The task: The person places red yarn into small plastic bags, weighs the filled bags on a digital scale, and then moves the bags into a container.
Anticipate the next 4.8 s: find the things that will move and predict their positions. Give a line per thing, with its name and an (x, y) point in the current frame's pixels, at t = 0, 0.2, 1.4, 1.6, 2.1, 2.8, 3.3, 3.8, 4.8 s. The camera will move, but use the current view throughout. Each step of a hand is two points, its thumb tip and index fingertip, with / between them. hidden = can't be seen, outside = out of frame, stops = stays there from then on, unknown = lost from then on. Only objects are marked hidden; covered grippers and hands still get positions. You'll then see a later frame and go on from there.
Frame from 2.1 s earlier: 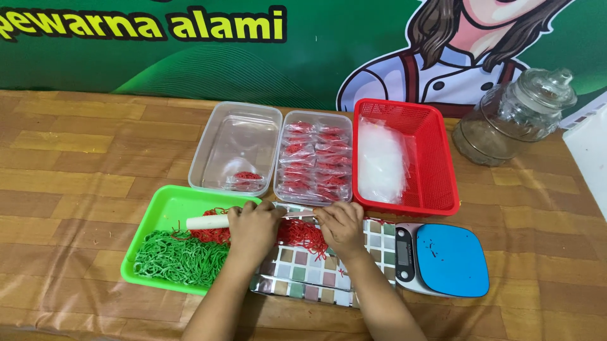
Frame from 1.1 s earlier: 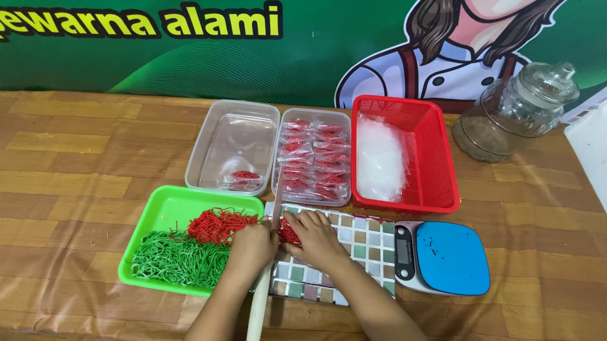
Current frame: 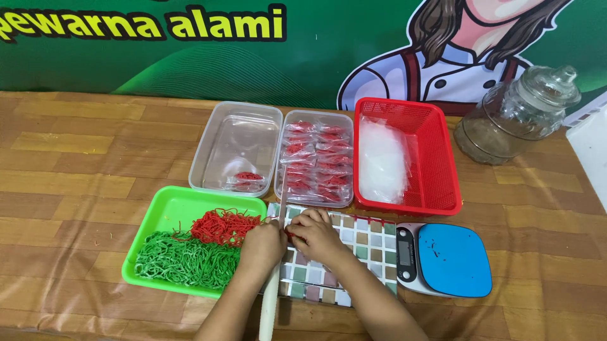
pink knife with white handle: (276, 253) (276, 252) (295, 212) (295, 214) (291, 221) stops
small bunch of red yarn: (292, 234) (293, 236) (308, 249) (313, 253) (332, 244) (331, 234) stops
left hand: (282, 230)/(276, 232) (282, 230)/(276, 232) (295, 222)/(305, 209) (301, 225)/(309, 213) (310, 215)/(314, 204) (329, 220)/(330, 213) (329, 228)/(332, 218) (333, 233)/(332, 218) (323, 224)/(326, 214)
right hand: (293, 240)/(287, 230) (293, 247)/(291, 240) (310, 259)/(308, 241) (316, 255)/(312, 243) (330, 237)/(331, 228) (341, 226)/(338, 219) stops

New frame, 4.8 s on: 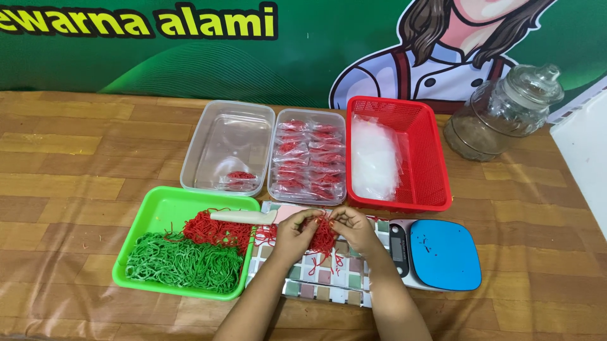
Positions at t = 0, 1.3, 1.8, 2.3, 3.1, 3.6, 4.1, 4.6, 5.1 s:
left hand: (316, 222)/(319, 213) (310, 226)/(310, 210) (291, 237)/(270, 218) (239, 226)/(238, 223) (289, 214)/(291, 203) stops
right hand: (333, 223)/(331, 218) (334, 227)/(328, 216) (311, 237)/(308, 222) (318, 233)/(312, 222) (324, 234)/(314, 219) (333, 235)/(326, 216) (326, 254)/(325, 225) (335, 230)/(336, 225) (323, 252)/(324, 223)

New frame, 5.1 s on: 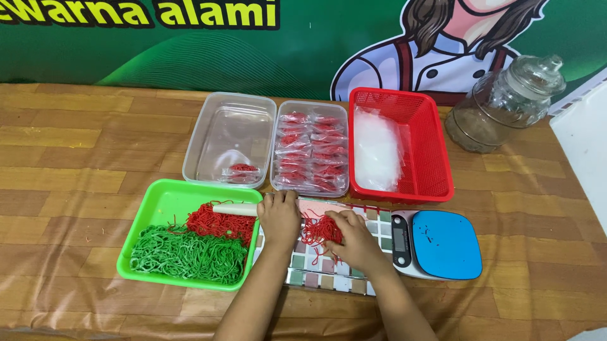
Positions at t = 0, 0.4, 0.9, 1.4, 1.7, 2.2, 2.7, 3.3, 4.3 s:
small bunch of red yarn: (322, 231) (325, 232) (328, 234) (323, 231) (317, 232) (329, 231) (355, 223) (466, 229) (446, 241)
right hand: (326, 244)/(328, 215) (339, 230)/(336, 218) (343, 228)/(338, 217) (322, 245)/(333, 213) (316, 245)/(317, 226) (334, 225)/(328, 217) (361, 219)/(355, 209) (469, 227)/(470, 218) (473, 233)/(482, 225)

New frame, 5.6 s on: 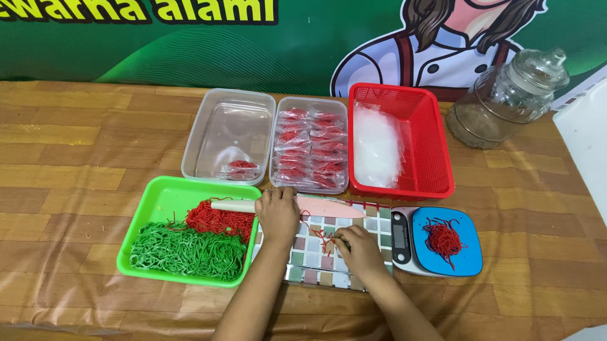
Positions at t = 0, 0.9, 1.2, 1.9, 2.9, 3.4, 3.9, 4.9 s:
small clear plastic bag: hidden hidden hidden hidden hidden hidden (381, 162) (307, 185)
right hand: (336, 242)/(337, 236) (317, 228)/(308, 208) (310, 229)/(302, 218) (366, 225)/(364, 221) (433, 211)/(436, 206) (377, 175)/(386, 151) (383, 181)/(377, 169) (336, 202)/(333, 197)

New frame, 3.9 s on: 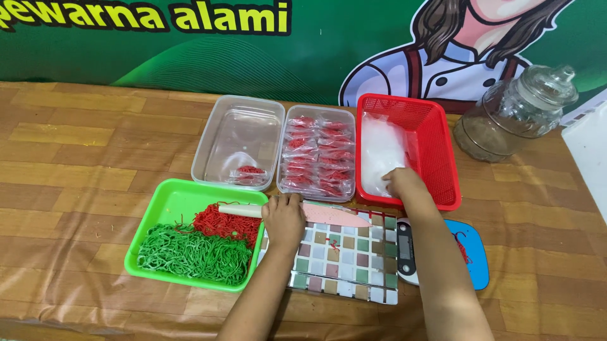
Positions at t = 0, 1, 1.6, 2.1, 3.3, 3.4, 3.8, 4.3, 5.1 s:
small clear plastic bag: (387, 170) (314, 191) (311, 193) (287, 190) (320, 216) (320, 215) (321, 218) (322, 213) (321, 222)
left hand: (298, 206)/(298, 199) (294, 208)/(291, 197) (294, 202)/(294, 199) (285, 202)/(286, 201) (307, 209)/(305, 208) (310, 210)/(307, 207) (319, 223)/(317, 212) (314, 215)/(319, 208) (313, 216)/(317, 208)
right hand: (389, 189)/(383, 178) (342, 209)/(339, 204) (365, 196)/(342, 191) (359, 206)/(356, 198) (337, 224)/(336, 220) (330, 228)/(338, 220) (330, 218)/(326, 214) (327, 222)/(330, 221) (332, 240)/(328, 234)

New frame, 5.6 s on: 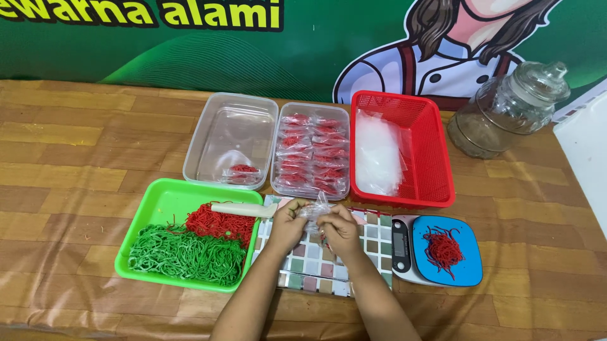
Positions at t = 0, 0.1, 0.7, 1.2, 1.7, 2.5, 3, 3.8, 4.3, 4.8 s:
small bunch of red yarn: (443, 249) (443, 249) (443, 249) (443, 249) (443, 249) (443, 249) (440, 245) (446, 244) (377, 219) (327, 204)
right hand: (325, 223)/(320, 222) (327, 220)/(321, 217) (329, 216)/(328, 202) (329, 221)/(320, 212) (330, 218)/(326, 200) (344, 216)/(349, 199) (418, 244)/(465, 230) (439, 228)/(441, 236) (385, 196)/(379, 202) (331, 212)/(331, 193)

